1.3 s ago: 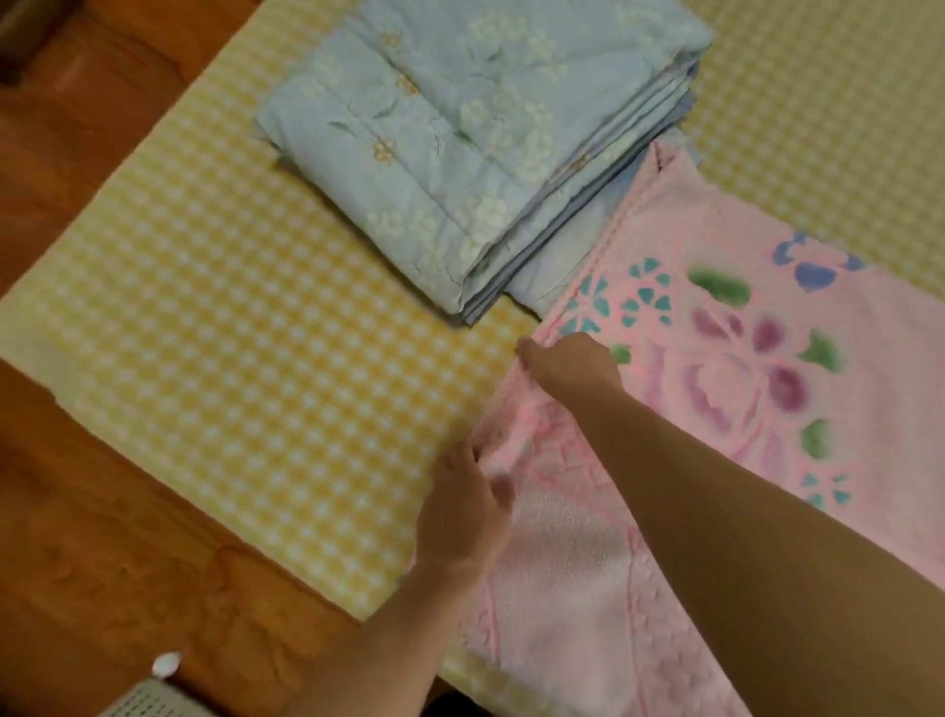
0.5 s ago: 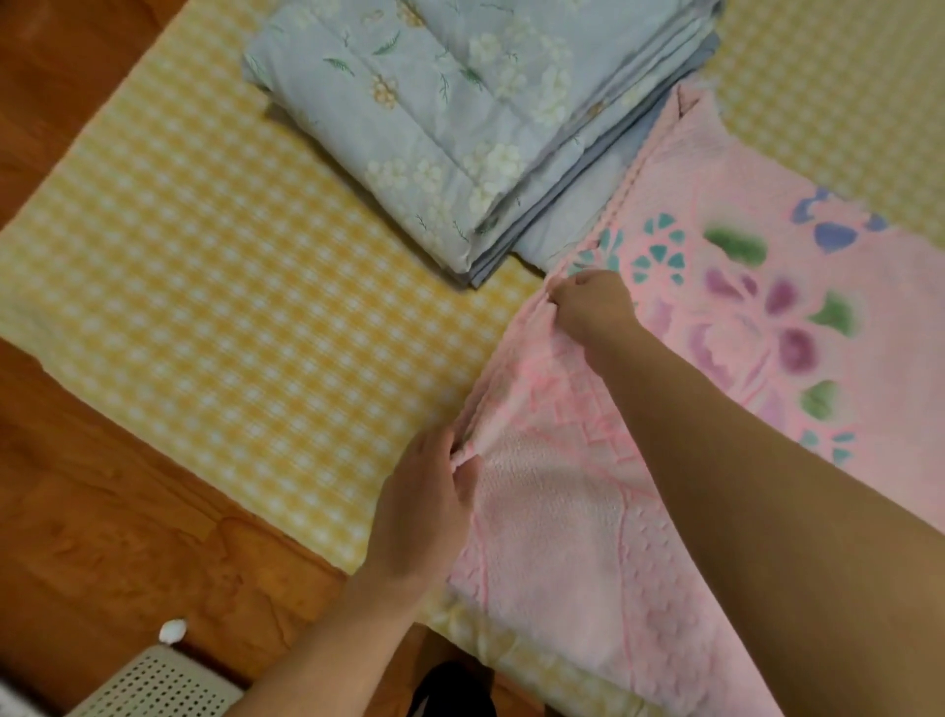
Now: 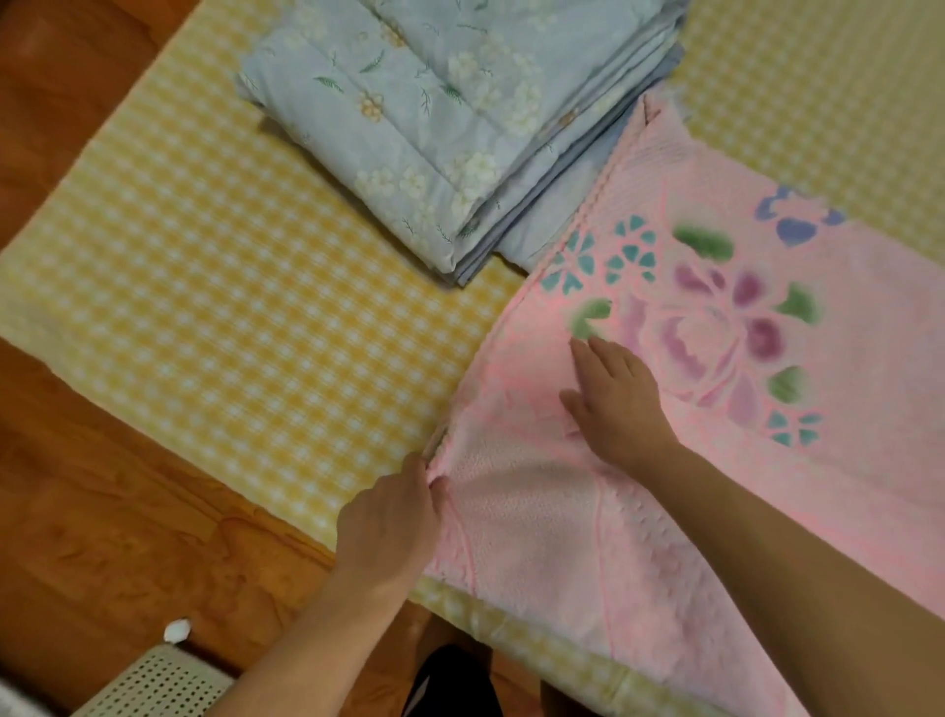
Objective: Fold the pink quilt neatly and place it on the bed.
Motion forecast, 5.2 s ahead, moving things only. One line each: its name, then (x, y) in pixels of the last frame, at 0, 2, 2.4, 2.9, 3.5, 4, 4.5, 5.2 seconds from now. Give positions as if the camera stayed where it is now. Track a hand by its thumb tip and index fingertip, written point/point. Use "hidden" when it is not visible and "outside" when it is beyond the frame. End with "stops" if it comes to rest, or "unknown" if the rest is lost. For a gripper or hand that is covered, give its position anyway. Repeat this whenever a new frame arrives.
pink floral quilt: (709, 436) (737, 591) (724, 593) (783, 582) (785, 515) (745, 498) (752, 564) (734, 561)
left hand: (439, 468)/(419, 467) (431, 567)/(382, 568) (552, 526)/(556, 468) (637, 400)/(584, 371) (652, 250)/(642, 239) (635, 285)/(626, 244) (517, 379)/(573, 349) (572, 421)/(647, 373)

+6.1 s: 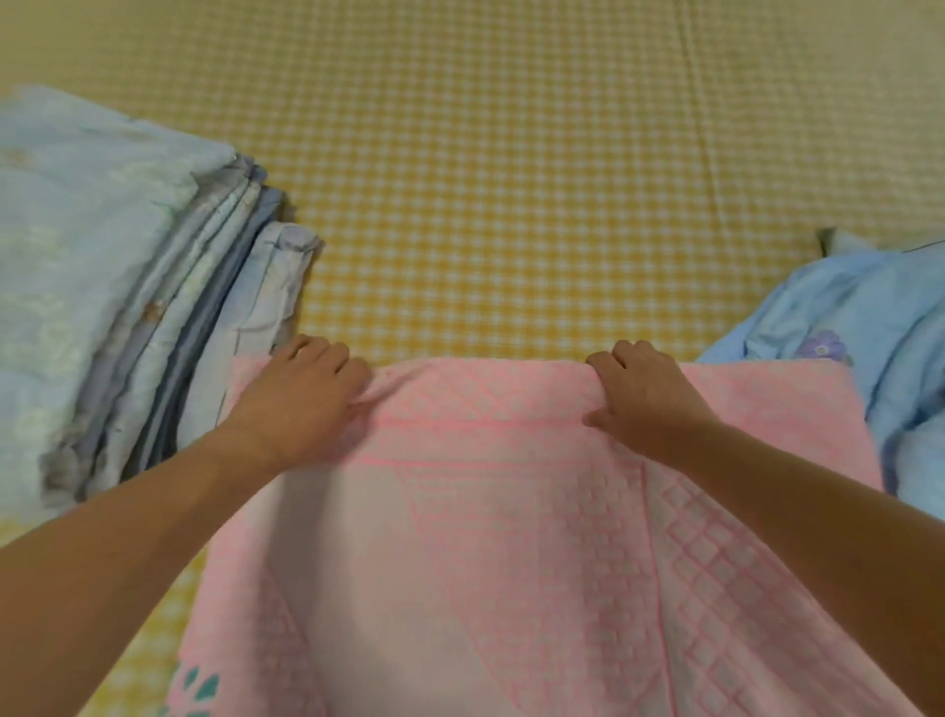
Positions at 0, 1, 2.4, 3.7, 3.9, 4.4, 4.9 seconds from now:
pink floral quilt: (532, 547) (539, 547) (538, 592) (481, 565) (494, 570) (535, 589) (681, 664)
left hand: (357, 406)/(351, 379) (440, 426)/(457, 362) (483, 571)/(479, 507) (255, 352)/(241, 379) (238, 411)/(230, 436) (251, 592)/(235, 601) outside/(466, 528)
right hand: (587, 419)/(597, 372) (676, 382)/(715, 367) (637, 503)/(644, 446) (502, 379)/(511, 349) (510, 392)/(517, 354) outside/(518, 680) (611, 647)/(589, 612)

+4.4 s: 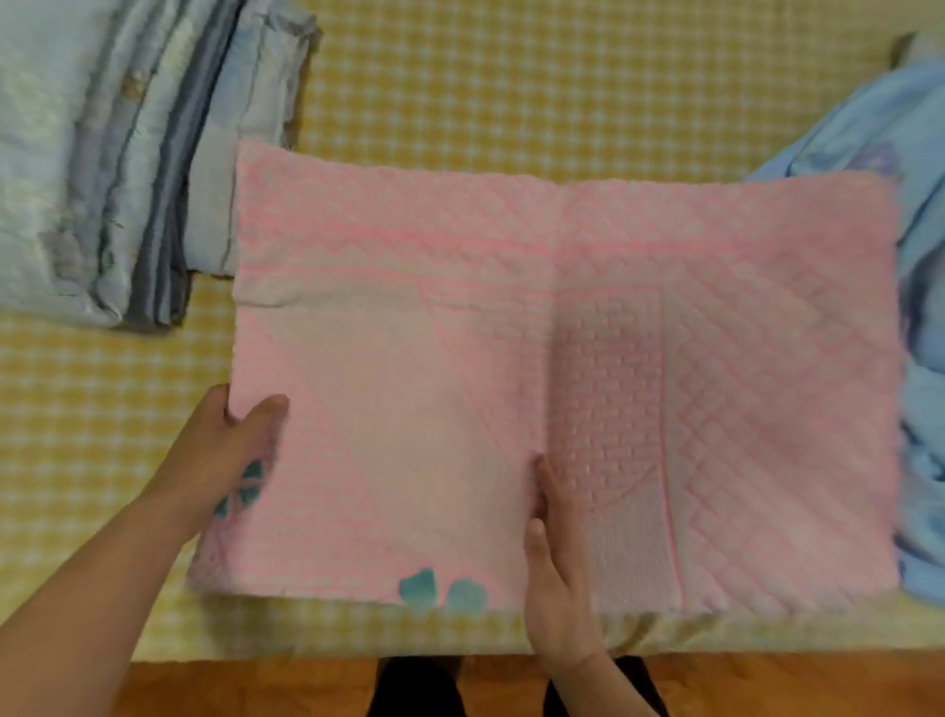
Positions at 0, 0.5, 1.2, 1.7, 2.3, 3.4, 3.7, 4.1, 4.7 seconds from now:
pink floral quilt: (558, 392) (716, 404) (758, 414) (730, 408) (501, 376) (476, 367) (473, 367) (470, 364) (478, 366)
left hand: (283, 394)/(268, 404) (532, 448)/(517, 284) (630, 488)/(591, 452) (654, 507)/(636, 502) (261, 352)/(200, 335) (434, 619)/(428, 598) (449, 615)/(414, 596) (445, 585)/(415, 566) (413, 660)/(434, 596)
right hand: (532, 514)/(539, 467) (638, 417)/(615, 397) (899, 342)/(912, 276) (837, 462)/(869, 452) (509, 545)/(506, 523) (635, 361)/(650, 374) (636, 372)/(639, 378) (645, 337)/(647, 329) (674, 353)/(693, 316)

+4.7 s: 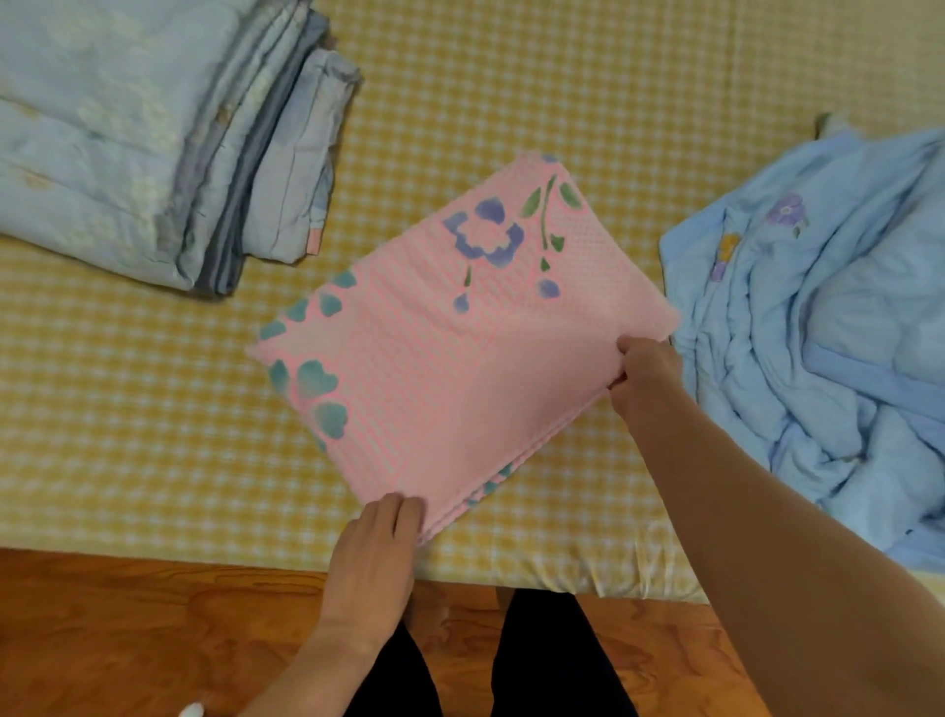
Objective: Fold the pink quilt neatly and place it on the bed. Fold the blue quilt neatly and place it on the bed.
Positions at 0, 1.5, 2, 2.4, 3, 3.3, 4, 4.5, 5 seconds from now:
pink floral quilt: (465, 343) (492, 365) (223, 125) (261, 129) stops
light blue embroidered quilt: (827, 340) (827, 340) (827, 340) (827, 340) (827, 340) (827, 340) outside outside outside
left hand: (394, 567)/(414, 518) (344, 415)/(349, 406) outside (29, 396)/(47, 415) (778, 411)/(760, 428) (915, 485)/(895, 494) outside outside unknown
right hand: (619, 345)/(639, 320) (573, 287)/(560, 300) outside (452, 273)/(499, 229) outside outside outside unknown

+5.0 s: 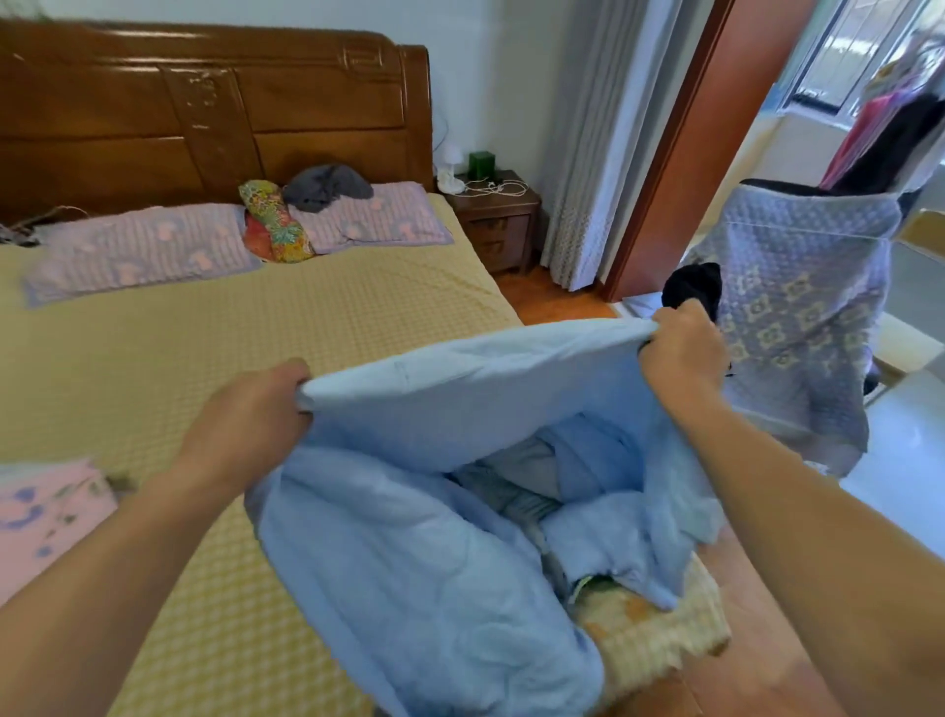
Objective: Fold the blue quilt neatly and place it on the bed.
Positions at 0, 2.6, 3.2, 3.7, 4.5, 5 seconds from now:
light blue embroidered quilt: (472, 495) (150, 373) (277, 399) (289, 519) (279, 506) (274, 514)
left hand: (301, 411)/(298, 404) outside (209, 559)/(203, 542) (391, 651)/(325, 546) (330, 544)/(325, 575) (340, 595)/(359, 541)
right hand: (665, 343)/(661, 340) (230, 80)/(207, 49) (468, 246)/(484, 241) (450, 554)/(415, 551) (581, 434)/(575, 423) (428, 540)/(444, 550)

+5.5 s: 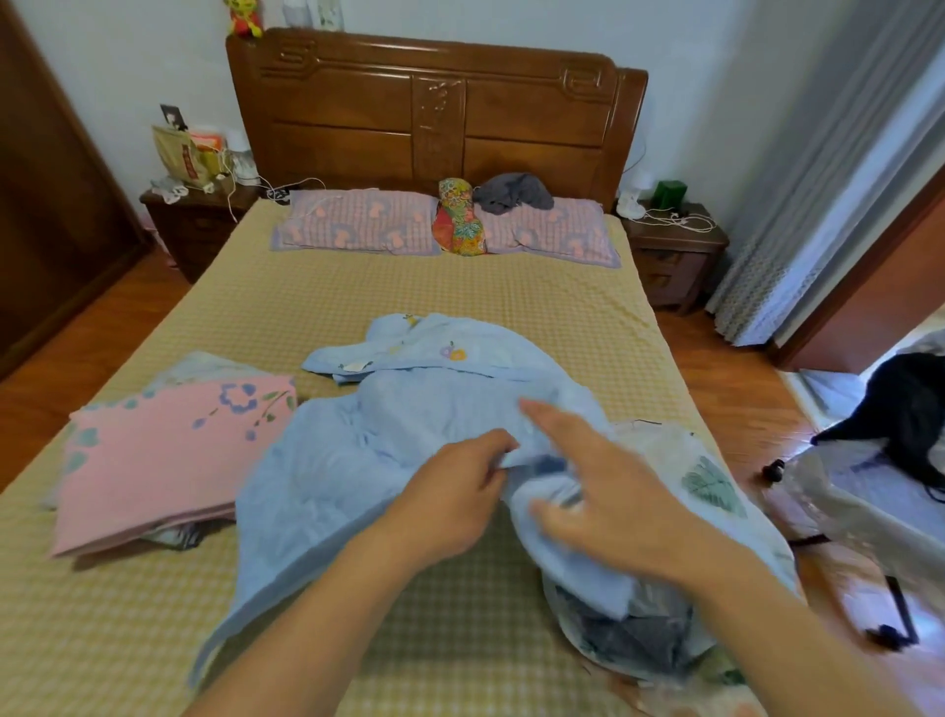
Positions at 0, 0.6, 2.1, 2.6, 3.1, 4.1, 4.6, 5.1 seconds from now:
light blue embroidered quilt: (421, 444) (508, 456) (441, 465) (440, 528) outside (446, 368) (439, 449) (464, 542)
left hand: (500, 466)/(516, 467) (315, 548)/(326, 561) (401, 523)/(417, 537) (253, 681)/(267, 670) outside (204, 518)/(201, 527) (156, 648)/(200, 610) outside
right hand: (543, 490)/(522, 396) (677, 371)/(655, 377) (471, 526)/(460, 525) unknown

